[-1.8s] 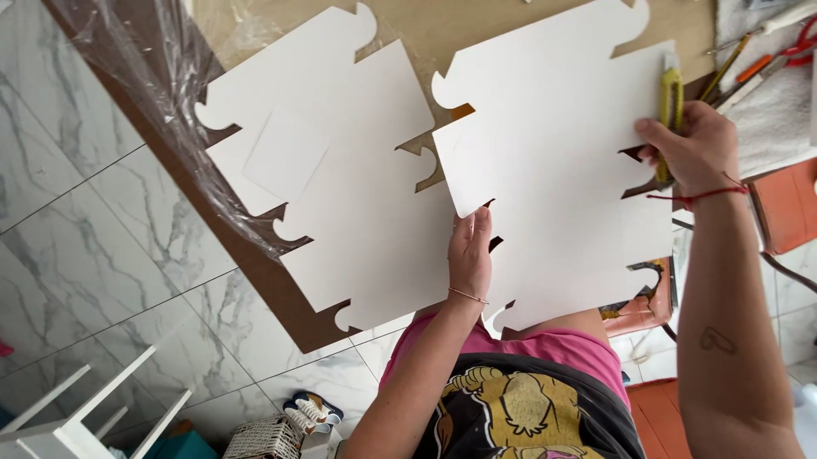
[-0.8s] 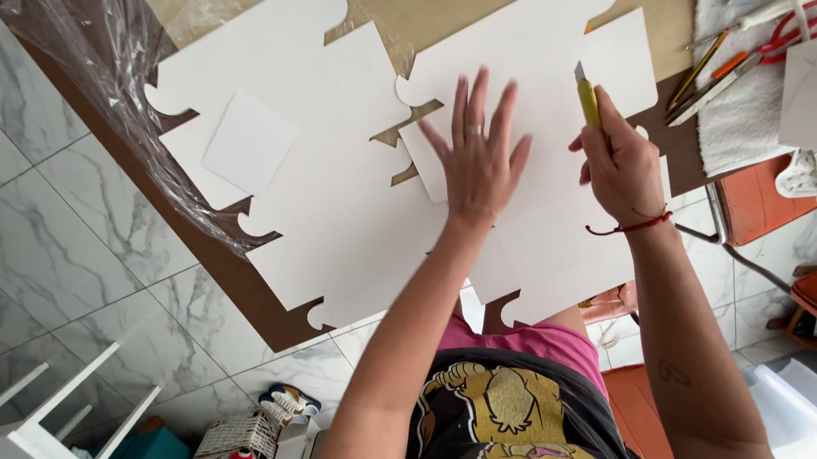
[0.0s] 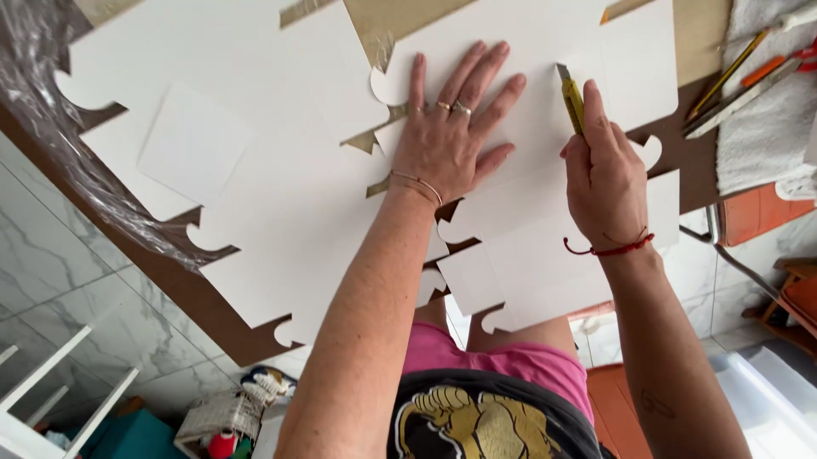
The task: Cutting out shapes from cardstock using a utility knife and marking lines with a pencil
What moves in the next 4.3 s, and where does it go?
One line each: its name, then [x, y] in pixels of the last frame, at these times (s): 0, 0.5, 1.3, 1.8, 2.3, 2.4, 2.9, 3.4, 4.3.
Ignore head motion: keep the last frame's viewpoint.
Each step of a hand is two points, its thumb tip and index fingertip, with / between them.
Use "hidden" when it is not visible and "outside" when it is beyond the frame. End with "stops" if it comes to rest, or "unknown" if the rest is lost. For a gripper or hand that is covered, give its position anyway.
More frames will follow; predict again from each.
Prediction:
yellow utility knife: [576, 112] [580, 113] [572, 112] [571, 117] [572, 127] [573, 131] [576, 151] [581, 168] [584, 189]
right hand: [584, 141]/[588, 88] [590, 142]/[593, 91] [588, 143]/[579, 89] [589, 148]/[580, 94] [590, 159]/[582, 106] [591, 163]/[583, 111] [594, 183]/[585, 131] [595, 197]/[589, 150] [597, 221]/[591, 173]

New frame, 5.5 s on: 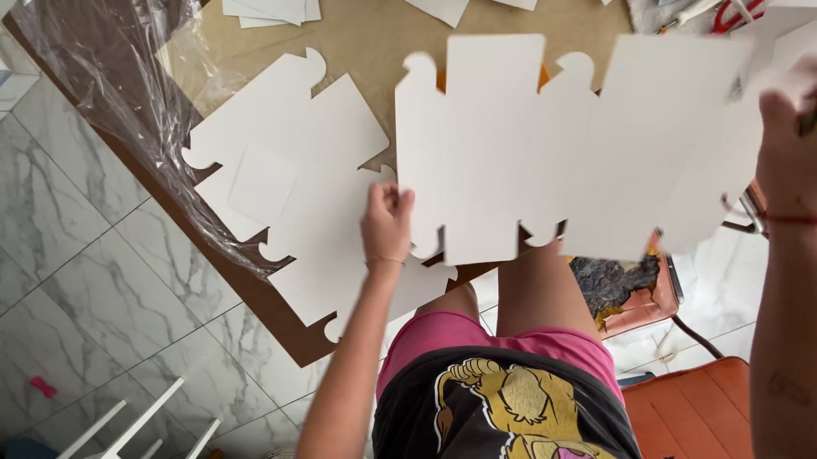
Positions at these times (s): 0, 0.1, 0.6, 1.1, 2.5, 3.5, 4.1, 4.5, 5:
yellow utility knife: [807, 115] [791, 63] [544, 172] [559, 163] hidden [524, 134] [520, 131] [519, 132] [521, 139]
white die-cut cardstock box template: [574, 150] [566, 147] [567, 149] [567, 149] [575, 125] [562, 111] stops
left hand: [409, 193]/[398, 193] [419, 214]/[410, 214] [476, 233]/[466, 194] [512, 217]/[495, 135] [429, 194]/[424, 211] [505, 192]/[481, 118] [508, 187]/[482, 120] [511, 185]/[483, 118] [513, 184]/[483, 118]
right hand: [772, 94]/[784, 110] [750, 71]/[773, 57] [550, 195]/[555, 158] [561, 190]/[568, 151] [786, 164]/[767, 209] [530, 162]/[537, 122] [528, 161]/[533, 119] [528, 164]/[529, 122] [529, 172]/[530, 132]

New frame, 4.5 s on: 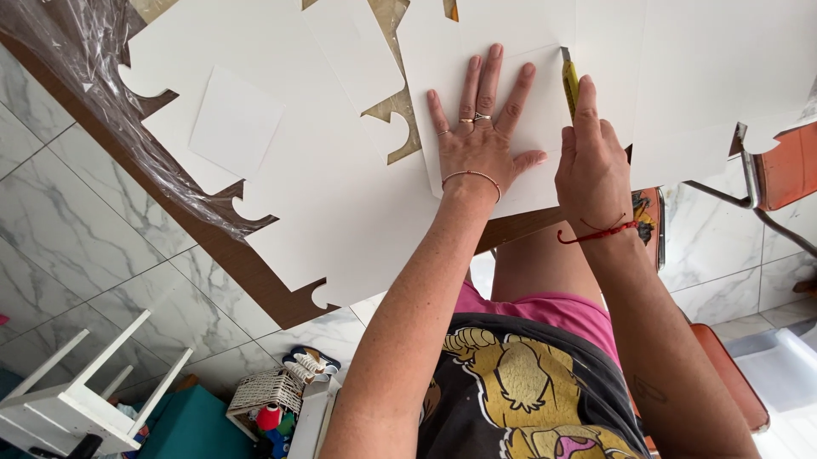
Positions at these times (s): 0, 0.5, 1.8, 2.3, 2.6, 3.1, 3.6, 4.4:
yellow utility knife: [571, 92] [571, 102] [570, 146] [570, 169] [570, 180] [570, 185] [571, 184] [718, 196]
white die-cut cardstock box template: [615, 66] [615, 66] [615, 66] [615, 66] [615, 66] [615, 66] [615, 66] [639, 87]
left hand: [543, 156]/[528, 68] [547, 155]/[527, 68] [544, 157]/[527, 68] [546, 157]/[526, 67] [546, 159]/[526, 68] [544, 158]/[527, 69] [546, 159]/[527, 69] outside
right hand: [572, 135]/[588, 81] [571, 145]/[586, 94] [571, 186]/[583, 140] [569, 206]/[584, 163] [569, 214]/[583, 174] [571, 221]/[584, 180] [573, 227]/[583, 181] [687, 212]/[686, 202]

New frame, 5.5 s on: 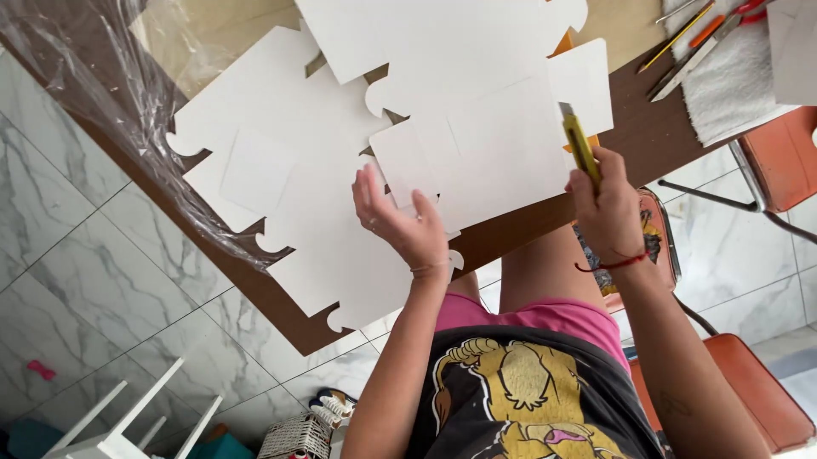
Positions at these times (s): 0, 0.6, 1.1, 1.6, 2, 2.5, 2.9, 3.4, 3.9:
yellow utility knife: [581, 149] [554, 113] [550, 111] [548, 110] [548, 111] [551, 123] [555, 132] [559, 149] [563, 165]
left hand: [413, 195]/[368, 169] [525, 138]/[508, 91] stops
right hand: [576, 174]/[590, 152] [560, 145]/[566, 101] [558, 142]/[561, 101] [557, 141]/[560, 100] [559, 147]/[559, 101] [562, 158]/[560, 114] [566, 167]/[566, 124] [567, 184]/[567, 142] [571, 197]/[572, 158]

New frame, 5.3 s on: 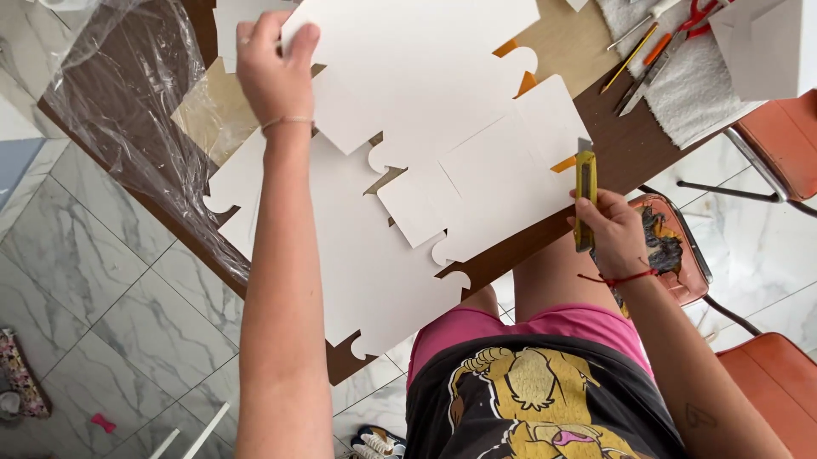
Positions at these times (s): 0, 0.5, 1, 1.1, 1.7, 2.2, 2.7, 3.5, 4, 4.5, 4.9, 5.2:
yellow utility knife: [585, 195] [617, 101] [541, 149] [518, 159] [496, 161] [492, 161] [489, 158] [491, 172] [496, 188] [499, 198] [506, 214] [508, 223]
white die-cut cardstock box template: [428, 89] [394, 153] [407, 198] stops
left hand: [311, 28]/[300, 25] [232, 243]/[222, 246] [382, 253]/[364, 231] [447, 236]/[425, 195] [484, 214]/[454, 150] [483, 208]/[454, 150] stops
right hand: [579, 200]/[573, 194] [611, 117]/[605, 99] [542, 171]/[551, 148] [520, 182]/[525, 153] [498, 184]/[502, 150] [494, 187]/[502, 151] [494, 187]/[498, 151] [497, 202]/[500, 166] [502, 219]/[505, 183] [506, 228]/[508, 195] [512, 246]/[515, 212] [515, 254]/[517, 219]

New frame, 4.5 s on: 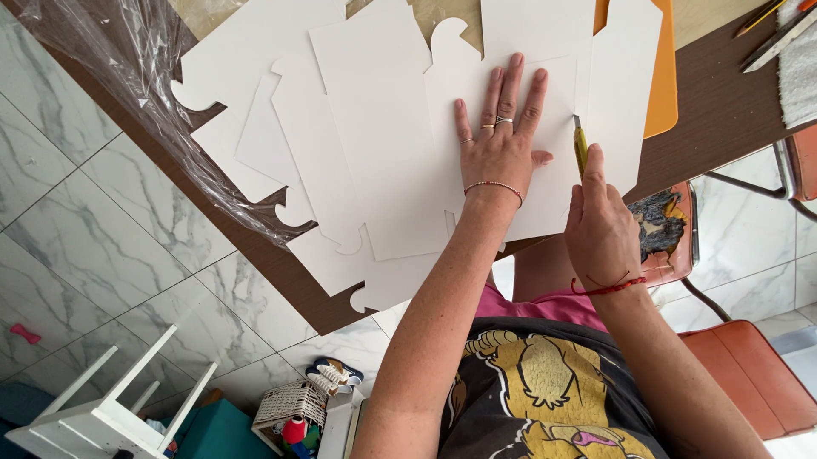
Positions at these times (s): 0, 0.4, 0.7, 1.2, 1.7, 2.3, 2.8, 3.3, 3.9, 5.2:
yellow utility knife: [581, 152] [581, 173] [580, 184] [580, 192] [635, 183] [652, 70] [673, 83] [646, 38] [626, 36] [622, 41]
white die-cut cardstock box template: [453, 133] [453, 133] [453, 133] [453, 133] [474, 138] [460, 127] [475, 91] [458, 31] stops
left hand: [550, 157]/[541, 77] [550, 157]/[540, 77] [548, 159]/[539, 76] [547, 161]/[541, 77] [504, 154]/[492, 122] [525, 113]/[495, 109] [547, 68]/[527, 52] [568, 60]/[544, 58] stops
right hand: [578, 191]/[596, 150] [577, 212]/[595, 173] [577, 223]/[594, 182] [576, 230]/[594, 189] [651, 210]/[651, 221] [654, 88]/[646, 86] [694, 111]/[688, 95] [676, 70]/[651, 25] [661, 68]/[633, 23] [662, 76]/[630, 33]

